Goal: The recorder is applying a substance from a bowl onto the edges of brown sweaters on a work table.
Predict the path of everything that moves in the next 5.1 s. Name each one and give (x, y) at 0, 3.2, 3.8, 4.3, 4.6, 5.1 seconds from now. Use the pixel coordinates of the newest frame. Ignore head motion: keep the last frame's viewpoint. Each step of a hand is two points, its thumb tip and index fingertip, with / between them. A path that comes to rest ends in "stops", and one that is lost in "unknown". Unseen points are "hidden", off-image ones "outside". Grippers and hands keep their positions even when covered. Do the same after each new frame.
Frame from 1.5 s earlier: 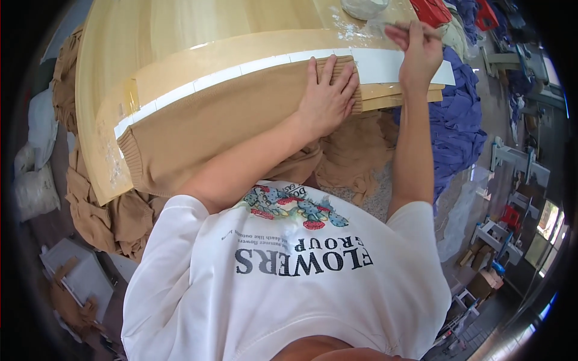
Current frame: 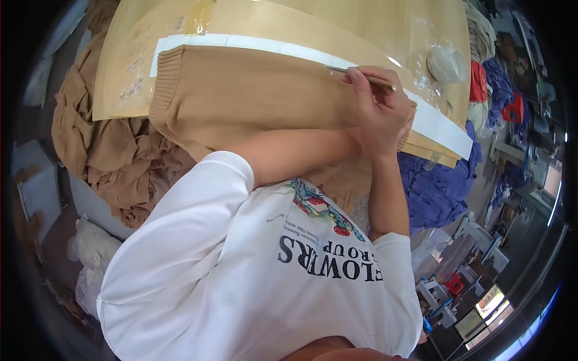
brown knit sweater: (262, 99) (373, 3) (302, 19) (318, 33) (318, 30) (333, 42)
thin applicator stick: (363, 77) (529, 73) hidden hidden hidden hidden
right hand: (349, 74)/(353, 68) (498, 72)/(502, 64) (404, 110)/(405, 96) (421, 119)/(432, 114) (417, 111)/(425, 103) (419, 113)/(426, 111)

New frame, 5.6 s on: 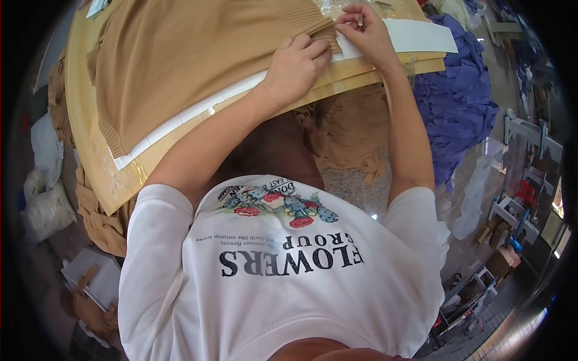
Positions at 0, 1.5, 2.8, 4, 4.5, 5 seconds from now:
brown knit sweater: (199, 52) (199, 55) (202, 63) (207, 44) (199, 52) (176, 53)
thin applicator stick: hidden outside (286, 49) (126, 122) (113, 120) outside
left hand: (318, 66)/(327, 54) (350, 95)/(352, 67) (327, 64)/(337, 47) (376, 80)/(367, 55) (365, 72)/(361, 55) (195, 18)/outside
right hand: (341, 24)/(344, 14) outside (289, 47)/(293, 43) (134, 117)/(136, 107) (123, 109)/(125, 103) outside

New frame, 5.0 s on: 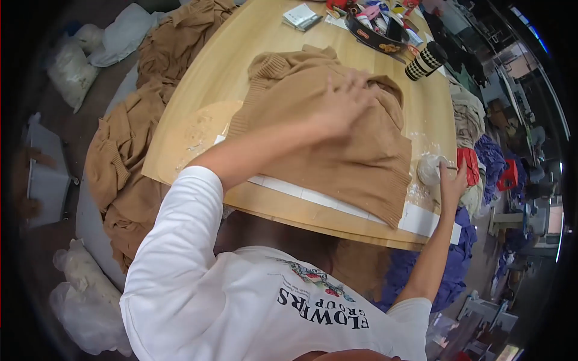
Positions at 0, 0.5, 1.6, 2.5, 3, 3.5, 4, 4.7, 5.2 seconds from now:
brown knit sweater: (325, 140) (302, 59) hidden hidden hidden hidden hidden hidden hidden
thin applicator stick: (449, 168) (446, 181) stops
bundle of brown sweaters: (359, 266) (359, 266) (359, 266) (359, 266) (337, 253) (343, 261) (384, 277) (335, 253) (339, 270)
left hand: (354, 132)/(375, 89) (258, 1)/(261, 7) outside (404, 325)/(390, 329) (316, 239)/(311, 236) (327, 263)/(328, 260) (397, 277)/(401, 274) (344, 239)/(343, 231) (336, 294)/(333, 291)
right hand: (446, 165)/(463, 159) (456, 222)/(461, 218) (392, 343)/(400, 343) (328, 296)/(332, 296) (318, 306)/(320, 306) (314, 315)/(318, 313) (313, 311)/(314, 312) (320, 279)/(316, 291) (317, 294)/(312, 292)

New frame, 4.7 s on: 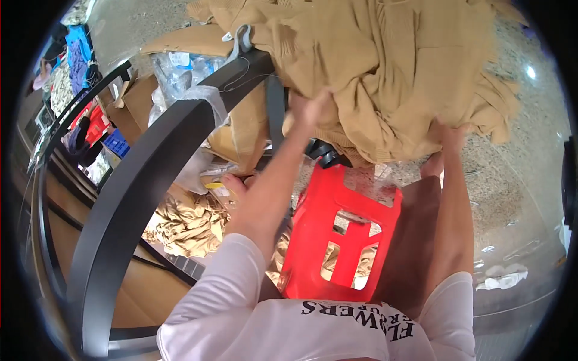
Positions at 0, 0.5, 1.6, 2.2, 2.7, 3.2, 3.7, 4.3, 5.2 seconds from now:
bundle of brown sweaters: (384, 72) (417, 101) (438, 194) (346, 333) outside (264, 331) (272, 327) (261, 322) (259, 328)
left hand: (330, 89)/(315, 80) (429, 222)/(432, 198) (417, 270)/(427, 215) outside outside (241, 353)/(238, 342) (244, 349)/(235, 338) (235, 337)/(234, 321) (257, 329)/(245, 319)
right hand: (437, 119)/(463, 125) (437, 194)/(437, 183) (422, 275)/(424, 260) outside outside outside/(294, 360) (229, 347)/(231, 344) (231, 332)/(230, 319) (202, 337)/(208, 327)

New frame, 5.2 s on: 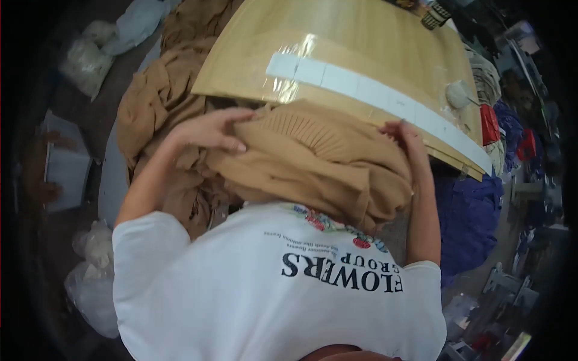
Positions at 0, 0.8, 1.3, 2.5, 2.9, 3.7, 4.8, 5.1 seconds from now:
bundle of brown sweaters: (312, 167) (391, 166) stops
brown knit sweater: (316, 144) (272, 125) (335, 98) (372, 152) (334, 135) (350, 128) (365, 131) (371, 129)
left hand: (241, 141)/(254, 115) (262, 54)/(276, 48) (260, 39)/(269, 36) (335, 120)/(328, 116) (281, 69)/(283, 74) (289, 75)/(282, 76) (423, 163)/(432, 140) (427, 163)/(435, 139)
right hand: (399, 125)/(385, 128) (372, 43)/(360, 12) (457, 15)/(450, 3) (485, 117)/(481, 105) (434, 139)/(430, 126) (430, 124)/(432, 126) (439, 142)/(445, 139) (440, 143)/(445, 139)

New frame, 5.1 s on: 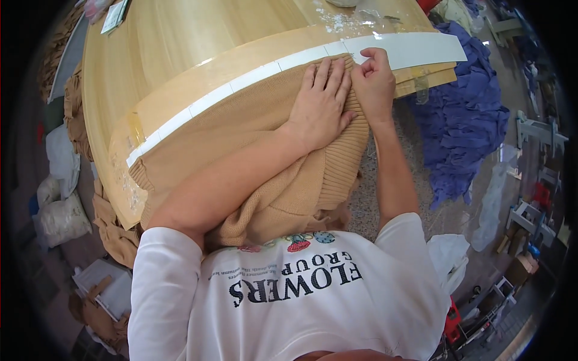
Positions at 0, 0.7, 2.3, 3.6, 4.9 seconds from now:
thin applicator stick: hidden outside (358, 60) (165, 137) (129, 194)
brown knit sweater: (253, 135) (249, 131) (251, 138) (235, 142) (185, 199)
left hand: (354, 112)/(345, 72) (360, 114)/(352, 76) (363, 110)/(357, 71) (343, 86)/(351, 56) (132, 188)/(130, 200)
right hand: (358, 67)/(363, 56) outside (365, 57)/(370, 53) (200, 117)/(200, 111) (185, 182)/(175, 167)

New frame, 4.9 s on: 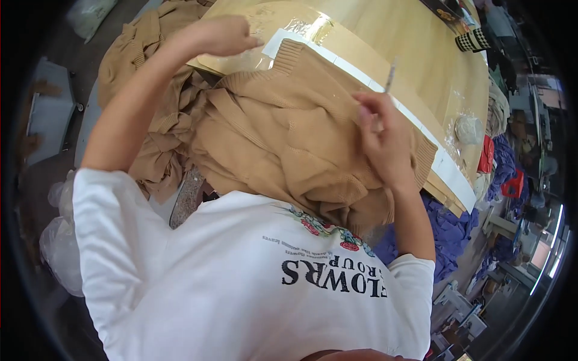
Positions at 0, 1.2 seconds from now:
thin applicator stick: (389, 81) (391, 111)
brown knit sweater: (325, 117) (331, 128)
left hand: (260, 45)/(232, 47) (319, 123)/(322, 95)
right hand: (354, 114)/(360, 98) (381, 113)/(388, 83)

